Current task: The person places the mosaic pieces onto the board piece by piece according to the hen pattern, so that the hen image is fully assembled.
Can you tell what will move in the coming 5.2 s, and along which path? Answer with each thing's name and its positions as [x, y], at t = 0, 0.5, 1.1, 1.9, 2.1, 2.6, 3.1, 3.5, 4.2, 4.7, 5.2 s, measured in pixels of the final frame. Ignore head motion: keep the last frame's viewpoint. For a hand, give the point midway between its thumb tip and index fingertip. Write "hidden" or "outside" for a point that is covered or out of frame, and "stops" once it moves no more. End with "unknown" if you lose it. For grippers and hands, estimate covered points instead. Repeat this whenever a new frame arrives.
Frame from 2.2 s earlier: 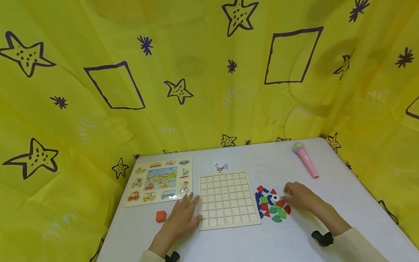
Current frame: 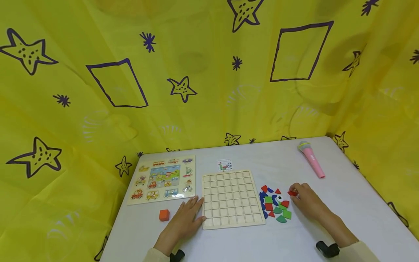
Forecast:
red quarter-circle mosaic piece: [293, 194] [271, 182] [225, 181] [214, 184] stops
right hand: [294, 195] [273, 185] [227, 183] [216, 186] [216, 186] [216, 185] [227, 184] [256, 179] [282, 191] stops

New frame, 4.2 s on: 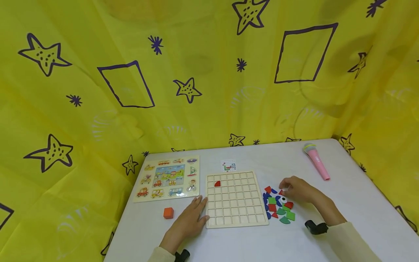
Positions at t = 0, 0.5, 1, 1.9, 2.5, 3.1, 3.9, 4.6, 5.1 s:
small red triangle mosaic piece: [281, 192] [282, 187] [282, 188] [273, 182] [235, 183] [211, 189] stops
right hand: [286, 193] [286, 190] [286, 190] [277, 185] [240, 185] [214, 192] stops

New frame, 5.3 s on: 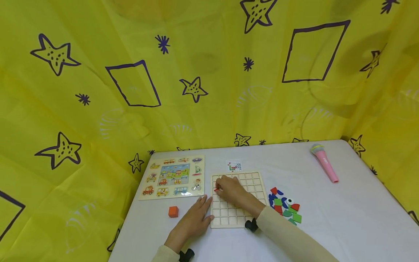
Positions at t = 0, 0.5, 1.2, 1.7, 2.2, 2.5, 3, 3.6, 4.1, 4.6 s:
white eye mosaic piece: [289, 201] [289, 201] [290, 201] [294, 195] [294, 191] [293, 192] [289, 188] [259, 178] [229, 185] [222, 189]
right hand: [219, 191] [239, 186] [289, 196] [294, 195] [295, 192] [295, 194] [292, 191] [261, 180] [232, 187] [224, 190]

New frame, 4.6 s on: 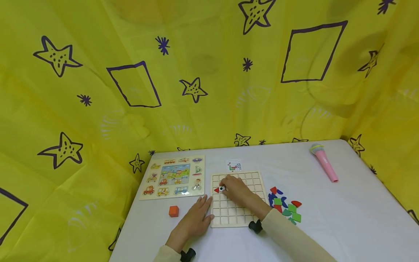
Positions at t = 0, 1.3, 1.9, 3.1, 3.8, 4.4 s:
green square mosaic piece: [278, 201] [278, 201] hidden [277, 200] [276, 198] [267, 192]
right hand: [224, 190] [225, 192] [244, 189] [279, 201] [279, 200] [269, 194]

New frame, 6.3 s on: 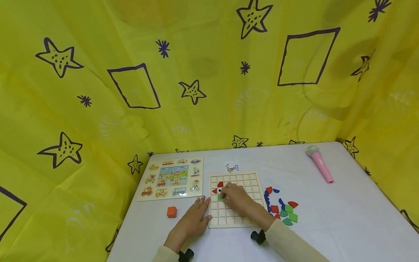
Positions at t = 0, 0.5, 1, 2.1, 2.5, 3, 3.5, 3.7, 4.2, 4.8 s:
green square mosaic piece: [293, 218] [293, 218] [293, 218] [289, 215] [289, 216] [283, 208] [251, 201] [241, 200] [226, 204] [221, 205]
right hand: [225, 200] [255, 199] [293, 215] [290, 217] [291, 216] [284, 210] [253, 204] [243, 202] [227, 206] [224, 208]

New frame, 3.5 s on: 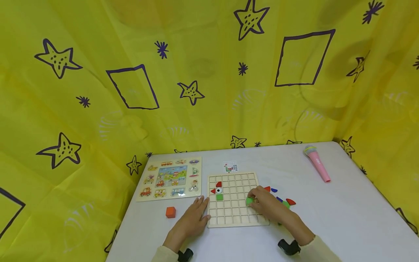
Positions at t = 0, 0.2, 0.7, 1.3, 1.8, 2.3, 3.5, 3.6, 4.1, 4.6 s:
green square mosaic piece: [249, 201] [239, 200] [224, 204] [220, 205] stops
right hand: [251, 203] [241, 202] [226, 206] [223, 208] [223, 207] [241, 205] [281, 223] [281, 224] [282, 228] [275, 225]

